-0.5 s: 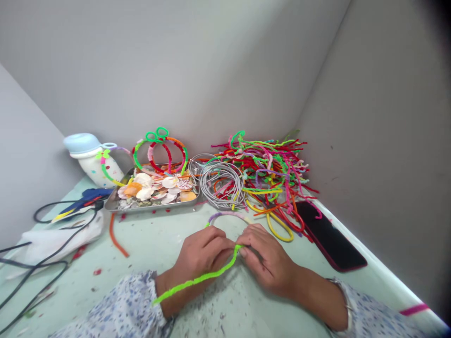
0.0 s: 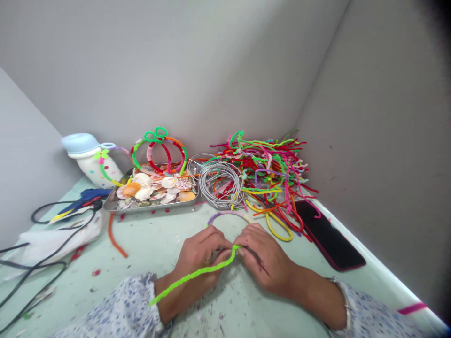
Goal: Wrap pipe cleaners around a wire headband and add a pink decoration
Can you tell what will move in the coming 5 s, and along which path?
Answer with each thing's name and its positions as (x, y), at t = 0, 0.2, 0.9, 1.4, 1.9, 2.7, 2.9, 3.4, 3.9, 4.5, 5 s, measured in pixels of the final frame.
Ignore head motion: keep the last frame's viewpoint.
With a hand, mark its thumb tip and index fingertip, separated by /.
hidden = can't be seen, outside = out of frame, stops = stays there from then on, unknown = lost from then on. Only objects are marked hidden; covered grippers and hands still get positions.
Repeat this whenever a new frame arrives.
lime green pipe cleaner: (199, 272) (199, 268) (199, 257) (203, 237) (203, 236) (206, 229) (208, 228) (210, 228) (213, 222) (212, 225) (201, 227)
left hand: (229, 250)/(234, 252) (229, 250)/(232, 254) (233, 248)/(230, 254) (233, 250)/(230, 260) (233, 247)/(231, 258) (231, 244)/(226, 256) (231, 243)/(226, 254) (232, 243)/(226, 254) (228, 250)/(234, 244) stops

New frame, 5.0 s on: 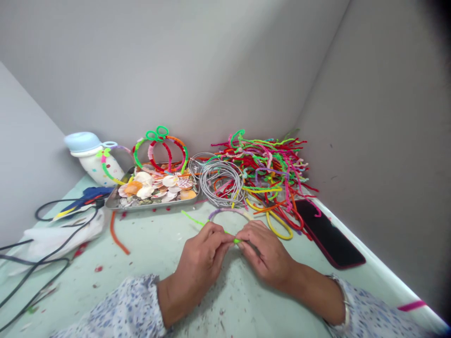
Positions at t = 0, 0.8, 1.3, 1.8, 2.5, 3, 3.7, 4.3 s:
lime green pipe cleaner: (202, 224) (202, 224) (202, 225) (203, 216) (235, 234) (224, 237) (214, 244) (208, 236)
wire headband with pastel wrapping: (230, 227) (231, 227) (231, 227) (232, 223) (234, 220) (236, 219) (229, 227) (230, 224)
left hand: (228, 241)/(236, 239) (227, 241)/(232, 245) (228, 242)/(232, 246) (227, 241)/(229, 228) (222, 238)/(227, 237) (224, 262)/(246, 261) (237, 243)/(236, 240) (231, 237)/(230, 244)
right hand: (244, 244)/(236, 244) (242, 245)/(234, 245) (242, 244)/(235, 245) (246, 239)/(239, 238) (251, 233)/(245, 231) (253, 229)/(248, 227) (247, 241)/(240, 240) (240, 244)/(231, 243)

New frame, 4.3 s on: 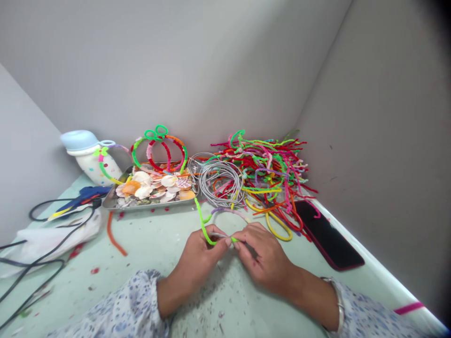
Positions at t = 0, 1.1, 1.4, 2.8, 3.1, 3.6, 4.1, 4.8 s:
lime green pipe cleaner: (207, 237) (200, 238) (210, 238) (213, 222) (213, 221) (218, 219) stops
left hand: (230, 238)/(230, 246) (225, 236)/(219, 246) (221, 239)/(226, 240) (227, 241)/(222, 249) (228, 240)/(224, 246) (227, 238)/(223, 249) (225, 234)/(223, 245) (226, 234)/(222, 248)
right hand: (240, 245)/(231, 244) (231, 240)/(224, 242) (240, 236)/(233, 235) (237, 246)/(229, 246) stops

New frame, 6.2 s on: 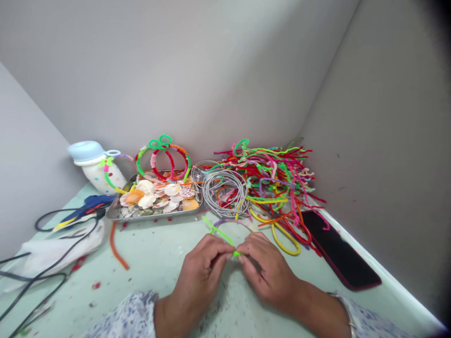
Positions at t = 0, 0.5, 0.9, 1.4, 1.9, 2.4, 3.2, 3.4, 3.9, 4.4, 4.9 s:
lime green pipe cleaner: (223, 236) (233, 255) (234, 253) (231, 260) (232, 259) (232, 269) (234, 274) (234, 275) (235, 275) (234, 275) (213, 279)
left hand: (228, 254)/(236, 253) (226, 251)/(233, 259) (227, 251)/(234, 255) (228, 252)/(232, 263) (229, 249)/(231, 262) (231, 250)/(230, 267) (233, 250)/(228, 269) (232, 248)/(226, 271) (235, 258)/(235, 268) (231, 259)/(233, 260) (236, 257)/(231, 266)

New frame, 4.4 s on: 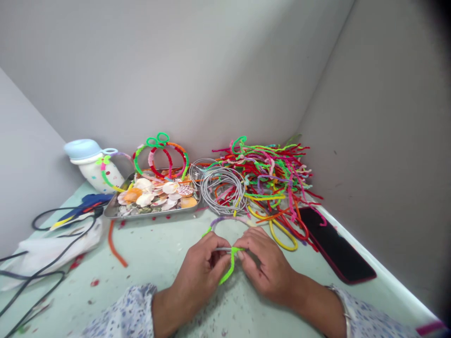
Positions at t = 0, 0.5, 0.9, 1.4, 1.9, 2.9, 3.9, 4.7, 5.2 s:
lime green pipe cleaner: (231, 270) (210, 274) (209, 249) (211, 244) (211, 236) (213, 235) (209, 235) (212, 274) (210, 276)
left hand: (228, 255)/(230, 256) (233, 253)/(229, 262) (232, 255)/(230, 268) (232, 252)/(230, 263) (230, 249)/(229, 261) (230, 246)/(227, 262) (227, 243)/(227, 247) (236, 275)/(237, 283) (229, 267)/(234, 275)
right hand: (242, 254)/(235, 253) (243, 257)/(235, 258) (243, 259)/(234, 260) (242, 257)/(234, 256) (240, 258)/(233, 258) (239, 258)/(235, 257) (257, 220)/(254, 215) (259, 228)/(255, 221) (242, 262)/(233, 254)

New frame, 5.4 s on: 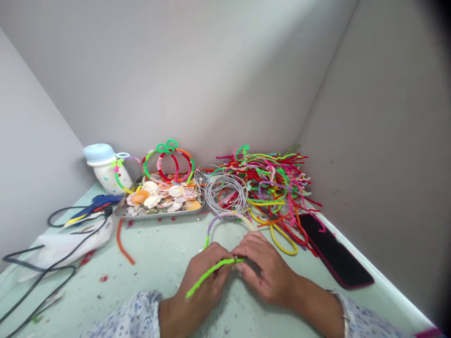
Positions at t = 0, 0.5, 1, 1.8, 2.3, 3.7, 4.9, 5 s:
lime green pipe cleaner: (214, 269) (213, 244) (216, 242) (219, 236) (221, 237) (232, 256) (234, 252) (234, 252)
left hand: (231, 260)/(235, 269) (230, 259)/(232, 268) (228, 256)/(223, 269) (226, 257)/(233, 259) (228, 257)/(236, 252) (227, 255)/(231, 264) (229, 250)/(232, 258) (230, 251)/(231, 258)
right hand: (240, 268)/(231, 261) (240, 265)/(234, 264) (238, 268)/(231, 268) (242, 260)/(235, 260) (242, 259)/(236, 258) (241, 261)/(234, 261) (243, 257)/(236, 259) (243, 257)/(237, 259)

